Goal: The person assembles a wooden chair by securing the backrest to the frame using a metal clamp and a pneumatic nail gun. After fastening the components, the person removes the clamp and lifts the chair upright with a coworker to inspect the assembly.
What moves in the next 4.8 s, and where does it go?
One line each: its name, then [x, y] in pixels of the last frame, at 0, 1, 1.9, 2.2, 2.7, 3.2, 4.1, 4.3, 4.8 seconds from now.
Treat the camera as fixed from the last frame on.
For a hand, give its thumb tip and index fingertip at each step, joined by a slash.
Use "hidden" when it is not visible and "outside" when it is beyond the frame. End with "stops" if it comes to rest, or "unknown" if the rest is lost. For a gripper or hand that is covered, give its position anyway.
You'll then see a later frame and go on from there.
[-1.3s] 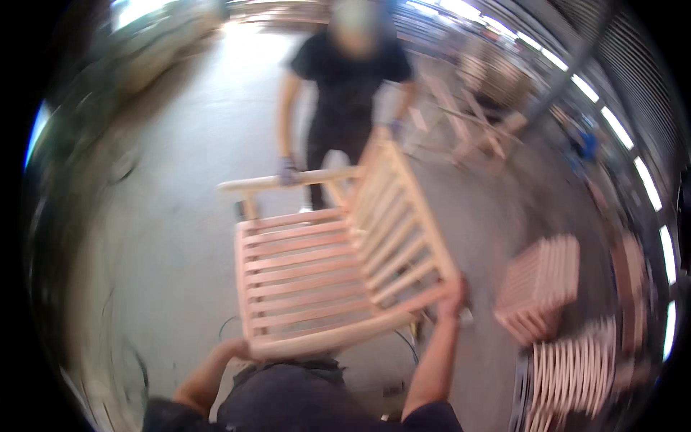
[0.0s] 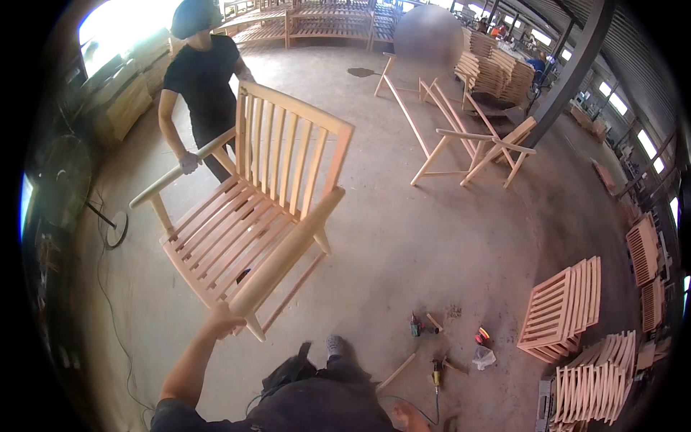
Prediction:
slatted wooden armchair: [254, 216] [259, 179] [230, 167] [235, 165] [232, 172] [236, 165] [232, 170] [234, 173] [242, 163]
left hand: [243, 319]/[235, 315] [308, 283]/[290, 281] [296, 283]/[283, 285] [289, 287]/[275, 291] [298, 277]/[283, 278] [303, 264]/[286, 266] [299, 229]/[288, 239] [297, 237]/[286, 239] [320, 234]/[303, 240]
right hand: [395, 400]/[399, 401] [410, 275]/[412, 277] [302, 161]/[294, 172] [294, 166]/[294, 175] [291, 165]/[293, 172] [288, 169]/[287, 177] [272, 190]/[271, 198] [275, 188]/[272, 196] [289, 200]/[289, 209]

